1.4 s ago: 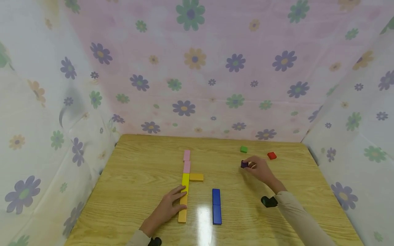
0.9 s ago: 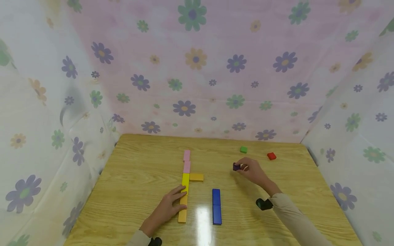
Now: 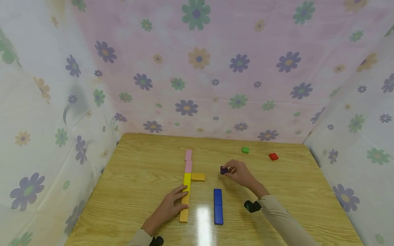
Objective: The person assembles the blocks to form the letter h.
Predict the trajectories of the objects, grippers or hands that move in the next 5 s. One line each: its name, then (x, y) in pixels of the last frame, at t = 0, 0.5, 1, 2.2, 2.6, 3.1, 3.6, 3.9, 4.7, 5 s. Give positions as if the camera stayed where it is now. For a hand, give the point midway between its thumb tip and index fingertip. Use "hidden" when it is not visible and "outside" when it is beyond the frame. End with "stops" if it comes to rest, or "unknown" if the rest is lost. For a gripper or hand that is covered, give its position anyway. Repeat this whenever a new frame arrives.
small purple square block: (223, 170) (217, 172) (213, 175) (208, 178) stops
right hand: (227, 173) (221, 174) (216, 177) (211, 180) (211, 180) (220, 170) (229, 163) (234, 158) (247, 151) (248, 150)

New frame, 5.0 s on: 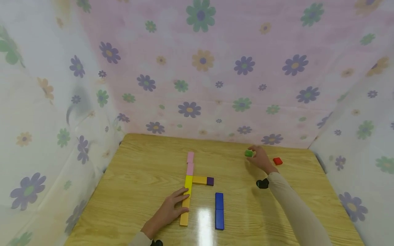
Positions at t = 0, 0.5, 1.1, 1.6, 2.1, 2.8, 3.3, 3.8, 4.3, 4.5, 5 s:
small green square block: (249, 154) (248, 154) (246, 159) (244, 159) (240, 162) (232, 169) (229, 172) (226, 176) (223, 180) (222, 180) (218, 182)
right hand: (251, 154) (251, 155) (250, 159) (248, 160) (244, 164) (236, 170) (232, 174) (230, 178) (226, 182) (225, 183) (221, 185)

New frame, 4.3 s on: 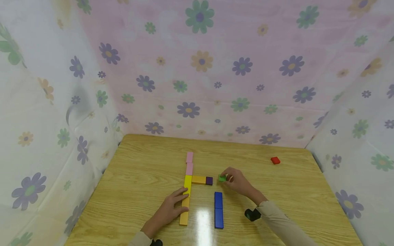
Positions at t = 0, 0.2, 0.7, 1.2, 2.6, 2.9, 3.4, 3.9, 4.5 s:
right hand: (225, 181) (224, 182) (220, 184) (220, 182) (258, 158) (265, 157) (276, 158) (276, 161) (274, 163)

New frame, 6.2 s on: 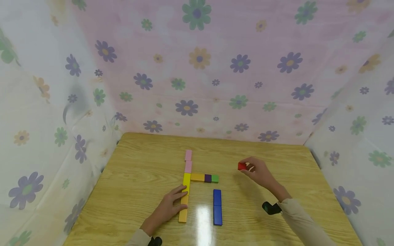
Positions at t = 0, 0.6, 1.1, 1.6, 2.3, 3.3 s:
small red square block: (242, 166) (231, 172) (225, 177) (221, 179) (217, 185) (215, 185)
right hand: (244, 168) (233, 175) (227, 178) (222, 182) (219, 186) (219, 191)

